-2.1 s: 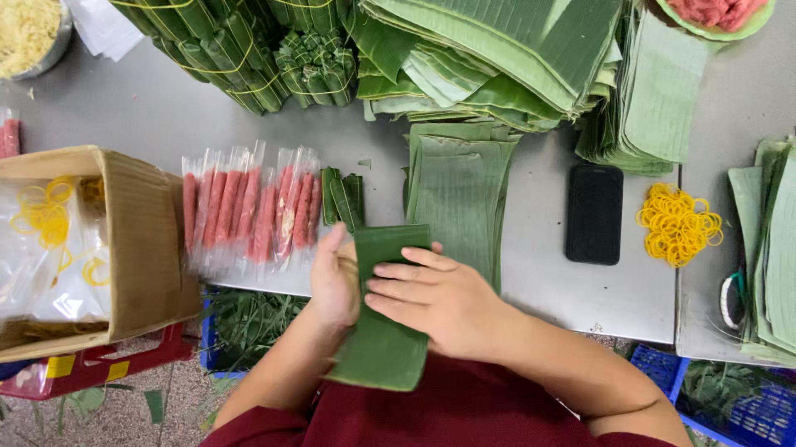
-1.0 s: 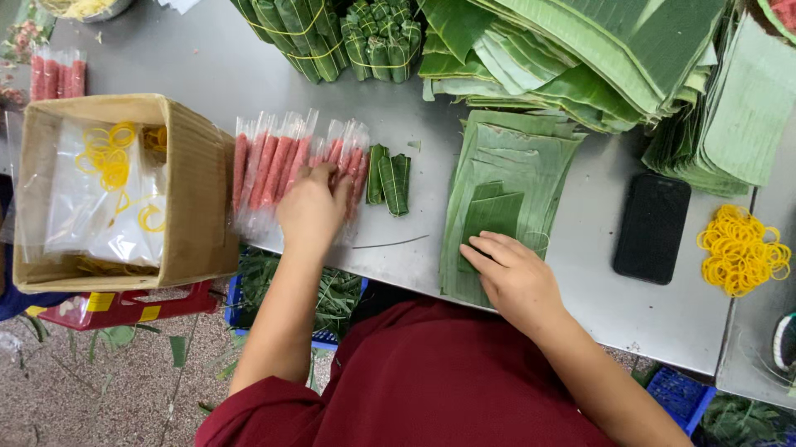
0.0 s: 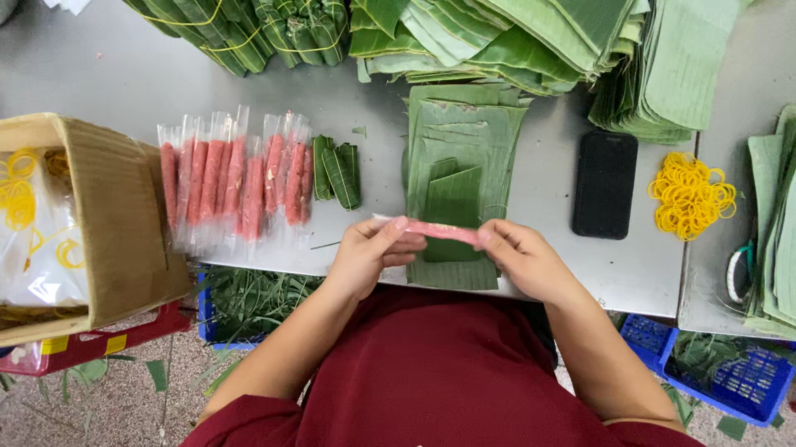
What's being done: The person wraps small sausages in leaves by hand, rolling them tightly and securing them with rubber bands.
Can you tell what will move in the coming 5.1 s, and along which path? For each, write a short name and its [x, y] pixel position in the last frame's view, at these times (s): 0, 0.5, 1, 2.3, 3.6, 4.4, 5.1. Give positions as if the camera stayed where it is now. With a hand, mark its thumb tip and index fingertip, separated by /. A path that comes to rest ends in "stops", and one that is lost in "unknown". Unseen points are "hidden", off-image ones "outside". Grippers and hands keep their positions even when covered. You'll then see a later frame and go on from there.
folded banana leaf piece: [453, 211] [449, 206] [449, 198] [440, 233] hidden hidden hidden
banana leaf wrapper roll: [460, 155] [460, 155] [460, 155] [455, 189] [443, 201] [444, 213] [453, 229]
left hand: [400, 220]/[413, 225] [429, 231]/[418, 233] [444, 222]/[439, 207] [436, 288]/[437, 278] [434, 216]/[435, 196] [455, 233]/[457, 194] [465, 255]/[465, 176]
right hand: [482, 235]/[476, 251] [468, 221]/[486, 229] [460, 234]/[456, 219] [456, 246]/[448, 224] [451, 212]/[452, 190] [482, 223]/[469, 165] [453, 271]/[460, 211]

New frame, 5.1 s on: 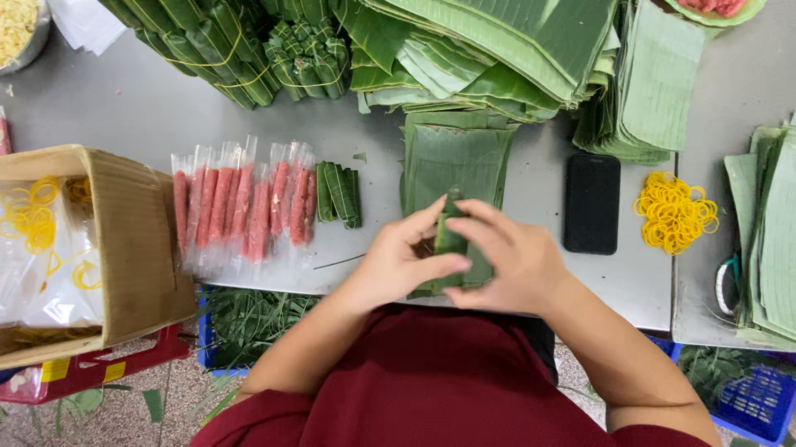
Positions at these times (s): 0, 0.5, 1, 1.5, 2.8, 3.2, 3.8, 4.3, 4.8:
banana leaf wrapper roll: [450, 242] [465, 276] [465, 266] [505, 263] [509, 252] [474, 258] [369, 176] [442, 233] [438, 279]
yellow rubber band: hidden hidden hidden hidden [599, 233] [486, 215] [419, 235] [440, 234] [449, 287]
left hand: [462, 267]/[461, 193] [463, 283]/[469, 224] [463, 262]/[487, 245] [474, 281]/[513, 226] [490, 299]/[505, 213] [456, 301]/[467, 216] [395, 212]/[403, 168] [460, 272]/[425, 192] [432, 326]/[450, 235]
right hand: [451, 282]/[456, 224] [453, 291]/[452, 249] [459, 276]/[460, 251] [515, 250]/[506, 237] [623, 234]/[609, 229] [509, 205]/[495, 211] [454, 295]/[457, 285] [457, 263]/[428, 228] [468, 246]/[450, 252]

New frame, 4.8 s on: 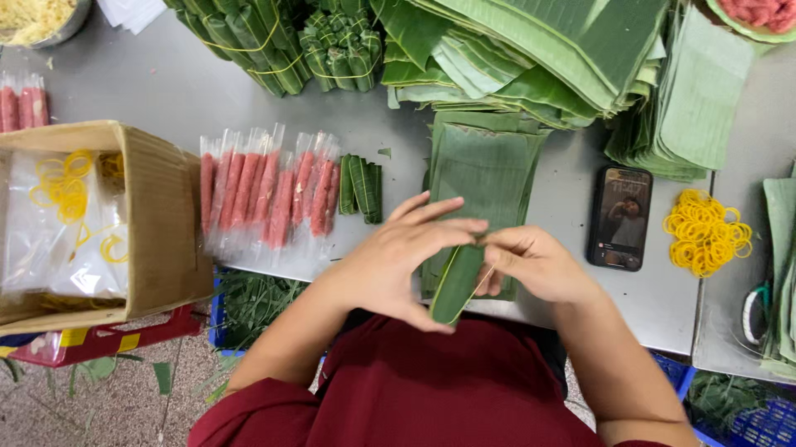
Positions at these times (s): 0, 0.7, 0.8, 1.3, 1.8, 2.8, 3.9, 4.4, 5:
banana leaf wrapper roll: [456, 283] [344, 174] [344, 171] [331, 167] stops
large banana leaf: [560, 43] [516, 20] [524, 25] [533, 47] [532, 88] hidden hidden hidden hidden
torn banana leaf strips: hidden hidden hidden [398, 149] [374, 136] hidden [355, 144] [349, 170] [79, 248]
banana leaf wrapper roll: hidden hidden hidden hidden hidden [455, 212] [468, 138] stops
small banded leaf parcel: [361, 185] [368, 176] [373, 173] [365, 180] stops
small banded leaf parcel: [374, 192] [382, 180] [386, 180] [381, 187] stops
left hand: [447, 330]/[473, 240] [381, 206]/[355, 162] [373, 192]/[356, 151] [433, 154]/[466, 124] [362, 135]/[405, 122] [437, 212]/[448, 198] [326, 145]/[377, 120] [316, 158]/[349, 140] [169, 268]/[187, 230]
right hand: [487, 252]/[468, 256] [571, 21]/[579, 32] outside/[624, 2] [532, 164]/[532, 142] [493, 209]/[473, 210] [782, 305]/[775, 323] [526, 228]/[518, 250] [482, 250]/[486, 260] [383, 318]/[367, 255]

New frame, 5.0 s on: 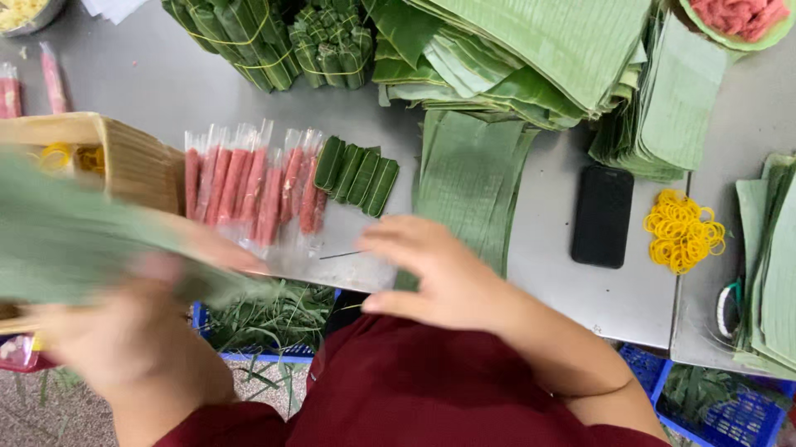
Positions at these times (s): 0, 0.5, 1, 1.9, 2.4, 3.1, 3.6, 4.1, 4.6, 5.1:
banana leaf wrapper roll: [330, 163] [330, 163] [330, 163] [357, 158] [344, 145] stops
torn banana leaf strips: [87, 242] [414, 300] [446, 282] [465, 197] [468, 197] [475, 201] [477, 197] [476, 200] [468, 193] [471, 231]
banana leaf wrapper roll: [466, 192] [466, 192] [466, 192] [466, 192] [466, 192] [466, 192] [466, 192] [466, 192] [465, 232] [470, 181]
plastic-wrapped pink sausage: hidden hidden hidden hidden [295, 177] [459, 225] [468, 231] [456, 217] [444, 203] hidden
small banded leaf parcel: [347, 173] [347, 173] [347, 173] [380, 169] [360, 157] stops
small banded leaf parcel: [363, 178] [363, 178] [363, 178] [391, 177] [378, 159] stops
small banded leaf parcel: [381, 186] [381, 186] [381, 186] [400, 186] [403, 163] stops
left hand: [178, 264]/[197, 226] [405, 238]/[430, 246] [437, 295]/[430, 279] [405, 196]/[359, 143] [322, 190]/[300, 188] [428, 214]/[439, 217] [452, 254]/[456, 234] [461, 240]/[462, 220] [451, 292]/[451, 271] [459, 237]/[462, 230]
right hand: [385, 317]/[370, 255] [423, 316]/[412, 282] [458, 259]/[457, 250] [455, 258]/[438, 229] [454, 258]/[439, 229] [497, 238]/[483, 251] [477, 260]/[478, 237] [475, 242]/[477, 222] [474, 226]/[470, 205] [472, 248]/[474, 231]

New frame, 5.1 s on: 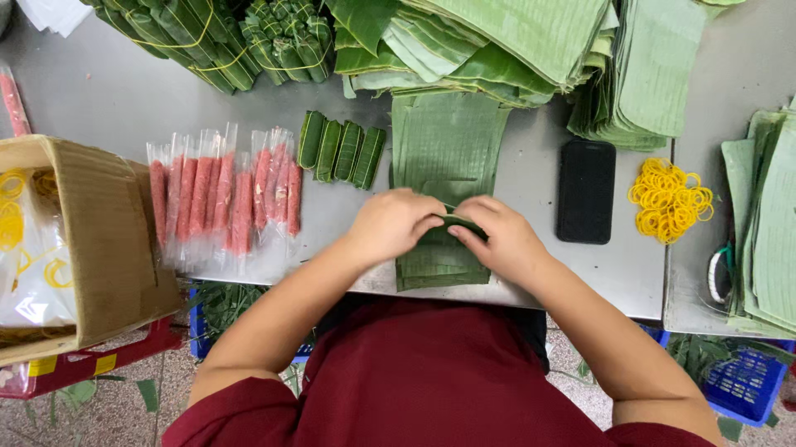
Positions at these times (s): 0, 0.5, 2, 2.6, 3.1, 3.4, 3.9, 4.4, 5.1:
banana leaf wrapper roll: [445, 168] [446, 175] [441, 167] [439, 156] [445, 229] [459, 245] [456, 246] [473, 262] [495, 282]
left hand: [438, 227]/[441, 219] [439, 237]/[440, 221] [433, 186]/[432, 160] [433, 174]/[433, 139] [442, 240]/[459, 209] [450, 270]/[460, 196] [461, 284]/[467, 217] [447, 264]/[487, 259] [471, 308]/[510, 232]
right hand: [453, 238]/[453, 220] [450, 240]/[448, 221] [447, 190]/[447, 162] [443, 174]/[446, 143] [459, 264]/[462, 205] [459, 291]/[464, 231] [455, 295]/[454, 241] [443, 278]/[449, 254] [509, 249]/[499, 244]

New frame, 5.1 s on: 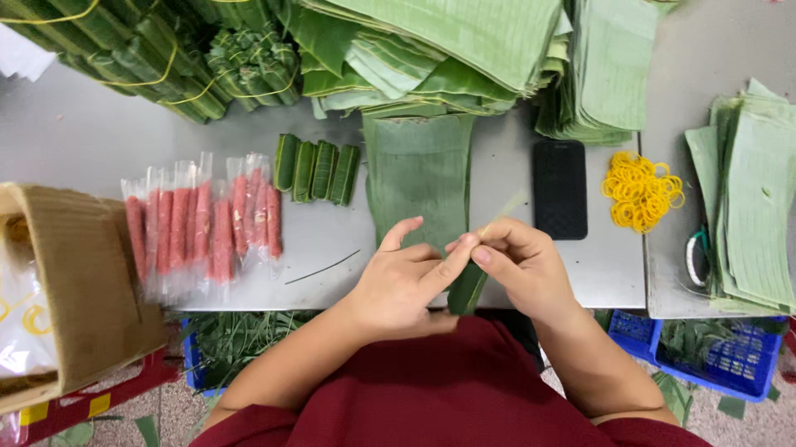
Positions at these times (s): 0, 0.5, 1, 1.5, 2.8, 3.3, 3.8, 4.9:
banana leaf wrapper roll: [468, 283] [483, 266] [482, 272] [445, 247] [365, 207] [412, 256] [406, 282] hidden
yellow rubber band: hidden [643, 189] [669, 184] [470, 214] [393, 253] [406, 258] [417, 292] hidden
large pale banana leaf: [466, 35] [466, 35] [466, 35] [466, 35] [466, 35] [466, 35] [466, 35] [417, 45]
left hand: [450, 311]/[474, 234] [478, 300]/[486, 225] [477, 313]/[486, 225] [447, 307]/[459, 202] [369, 237]/[382, 178] [431, 288]/[390, 218] [397, 335]/[414, 232] [285, 100]/[333, 88]
right hand: [479, 249]/[470, 246] [607, 189]/[620, 182] [676, 188]/[677, 185] [473, 227]/[469, 222] [432, 309]/[434, 292] [436, 279]/[407, 238] [437, 246]/[418, 245] [449, 127]/[445, 119]

